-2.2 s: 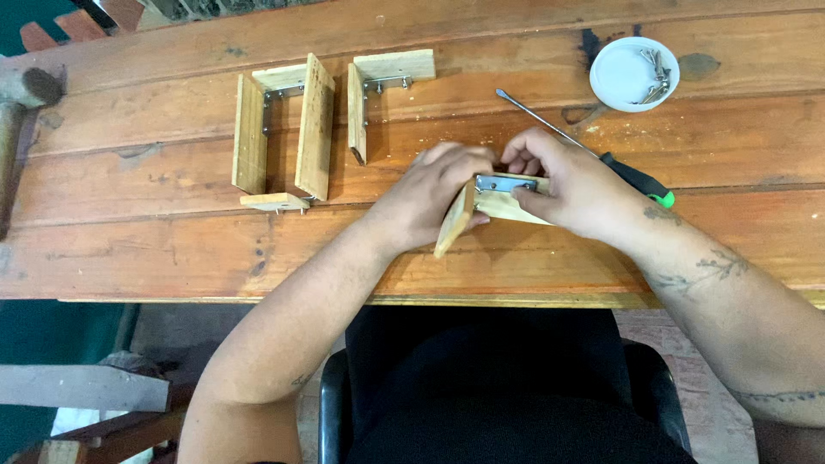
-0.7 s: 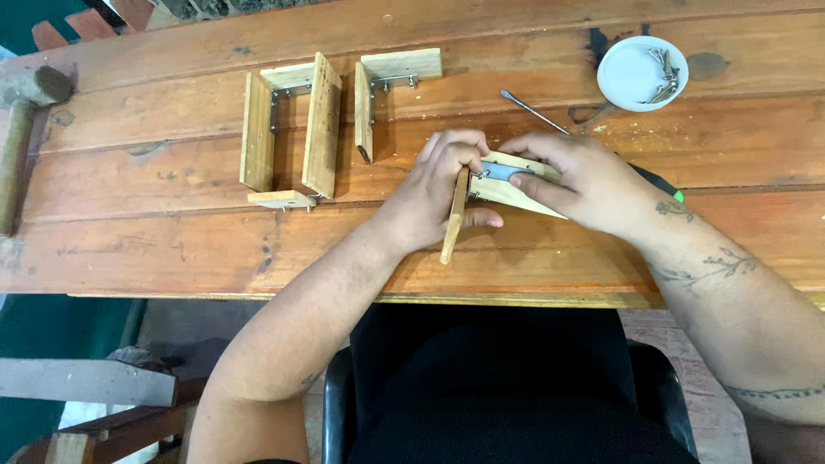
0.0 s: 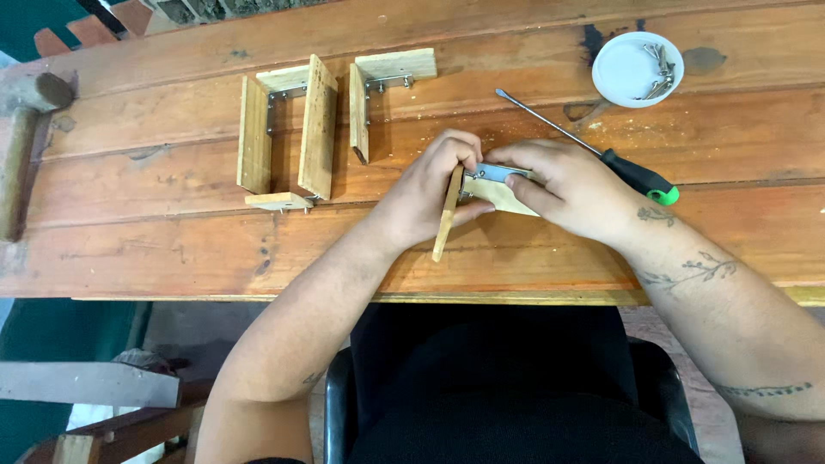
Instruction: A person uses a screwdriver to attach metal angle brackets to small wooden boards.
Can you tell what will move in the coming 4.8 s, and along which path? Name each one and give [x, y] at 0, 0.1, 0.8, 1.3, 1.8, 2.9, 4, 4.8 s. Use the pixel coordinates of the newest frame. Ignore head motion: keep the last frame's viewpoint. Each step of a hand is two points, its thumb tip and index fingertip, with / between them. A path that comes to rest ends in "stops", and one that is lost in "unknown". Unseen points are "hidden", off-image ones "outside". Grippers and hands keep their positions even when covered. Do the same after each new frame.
plain wooden board: [447, 214] [451, 217] [457, 208] [472, 125] [462, 237] [468, 127] [447, 154] [442, 141]
wooden board with metal angle bracket: [508, 191] [511, 191] [506, 199] [480, 201] [515, 199] [511, 204] [508, 207] [491, 218]
left hand: [489, 205]/[473, 171] [488, 209]/[473, 171] [500, 212]/[474, 164] [483, 144]/[482, 106] [463, 237]/[470, 167] [470, 160]/[468, 112] [459, 173]/[474, 141] [449, 162]/[470, 103]
right hand: [511, 176]/[489, 160] [512, 178]/[490, 160] [500, 187]/[481, 162] [479, 182]/[471, 155] [520, 184]/[496, 169] [497, 189]/[471, 162] [520, 230]/[500, 204] [481, 249]/[472, 206]

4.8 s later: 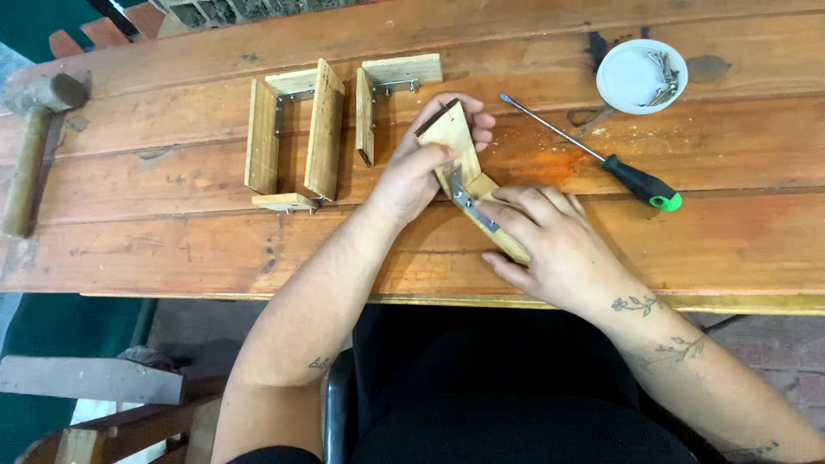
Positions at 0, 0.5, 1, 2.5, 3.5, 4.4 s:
wooden board with metal angle bracket: [498, 222] [476, 212] [480, 221] [434, 216] stops
small metal screw: hidden hidden hidden [493, 196] [441, 175] [445, 175]
left hand: [456, 166]/[478, 107] [457, 108]/[488, 98] [462, 169]/[483, 118] [414, 102]/[464, 105] [417, 106]/[461, 108] [422, 113]/[462, 114]
right hand: [487, 252]/[478, 210] [467, 239]/[455, 186] [473, 240]/[468, 180] [502, 211]/[499, 200] [449, 187]/[448, 180] [449, 187]/[451, 181]

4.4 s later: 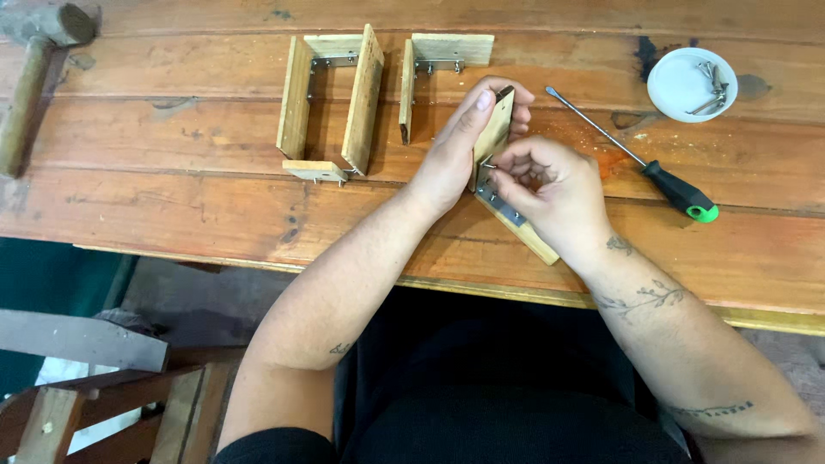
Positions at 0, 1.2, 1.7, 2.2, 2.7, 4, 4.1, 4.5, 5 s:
wooden board with metal angle bracket: [521, 222] [521, 222] [521, 222] [521, 222] [521, 222] [533, 197] stops
black and green screwdriver: [643, 165] [643, 165] [643, 165] [643, 165] [643, 165] [643, 165] [643, 165] [643, 164] [637, 246]
left hand: [488, 96]/[524, 103] [499, 104]/[528, 108] [496, 98]/[525, 94] [500, 98]/[527, 97] [501, 99]/[531, 90] [534, 140]/[524, 78] [534, 145]/[522, 73] [515, 127]/[527, 85] [505, 124]/[532, 98]
right hand: [491, 177]/[496, 172] [488, 173]/[502, 176] [488, 178]/[494, 168] [490, 177]/[503, 180] [489, 178]/[498, 180] [531, 217]/[545, 179] [551, 224]/[563, 180] [658, 185]/[672, 159] [651, 253]/[658, 224]

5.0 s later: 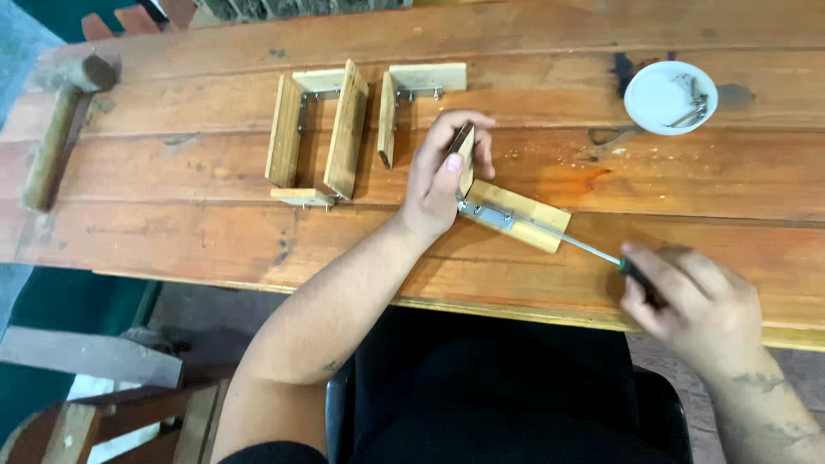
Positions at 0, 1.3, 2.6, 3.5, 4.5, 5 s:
plain wooden board: [464, 160] [460, 156] [447, 155] [442, 156] [445, 163] [444, 166]
black and green screwdriver: [619, 262] [596, 252] [583, 238] [556, 255] [640, 196] [626, 177]
left hand: [460, 153]/[490, 126] [455, 135]/[491, 115] [453, 127]/[465, 128] [442, 136]/[459, 136] [447, 131]/[467, 126] [481, 186]/[473, 129]
right hand: [633, 269]/[634, 240] [607, 264]/[607, 248] [634, 250]/[587, 237] [593, 281]/[563, 254] [668, 224]/[651, 191] [644, 194]/[633, 173]

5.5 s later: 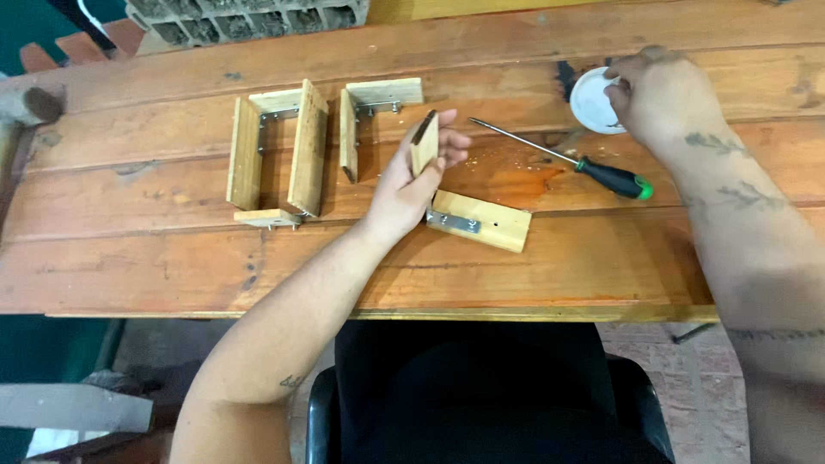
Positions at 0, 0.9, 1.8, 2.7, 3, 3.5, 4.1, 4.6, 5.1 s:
left hand: [439, 166]/[450, 120] [437, 175]/[447, 133] [420, 154]/[451, 130] [429, 158]/[453, 130] [426, 159]/[449, 129] [430, 163]/[448, 128] stops
right hand: [607, 94]/[604, 75] [625, 83]/[623, 73] [447, 222]/[449, 207] [442, 220]/[437, 211] [447, 213]/[444, 204] [439, 222]/[449, 205] [443, 211]/[450, 208] [442, 212]/[451, 211] [443, 218]/[449, 211]

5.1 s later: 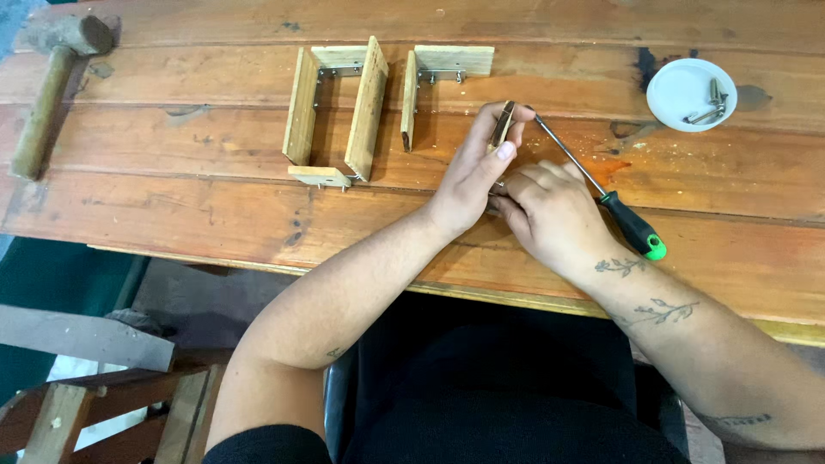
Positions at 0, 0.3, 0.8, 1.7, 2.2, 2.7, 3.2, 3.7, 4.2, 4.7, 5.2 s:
plain wooden board: [501, 135] [499, 136] [493, 141] [489, 143] [485, 145] [484, 144] [475, 142] [473, 142] [482, 145] [476, 149] [481, 164]
wooden board with metal angle bracket: [503, 206] [503, 206] [503, 206] [503, 206] [503, 206] [503, 206] [503, 206] [503, 206] [503, 206] [503, 206] [565, 231]
black and green screwdriver: [603, 195] [603, 195] [636, 216] [632, 256] [628, 250] [629, 254] [618, 244] [604, 248] [609, 251] [696, 194] [678, 190]
left hand: [507, 143]/[530, 110] [507, 145]/[527, 111] [499, 142]/[522, 119] [496, 138]/[515, 119] [492, 140]/[505, 134] [491, 142]/[504, 136] [481, 129]/[493, 128] [481, 128]/[491, 131] [494, 143]/[501, 136] [476, 127]/[489, 119] [495, 180]/[502, 130]
right hand: [497, 201]/[505, 193] [510, 204]/[516, 182] [653, 242]/[649, 219] [651, 268]/[647, 252] [649, 263]/[634, 251] [637, 274]/[630, 243] [629, 266]/[621, 252] [620, 269]/[599, 249] [622, 265]/[597, 242] [701, 223]/[689, 188] [568, 260]/[566, 212]

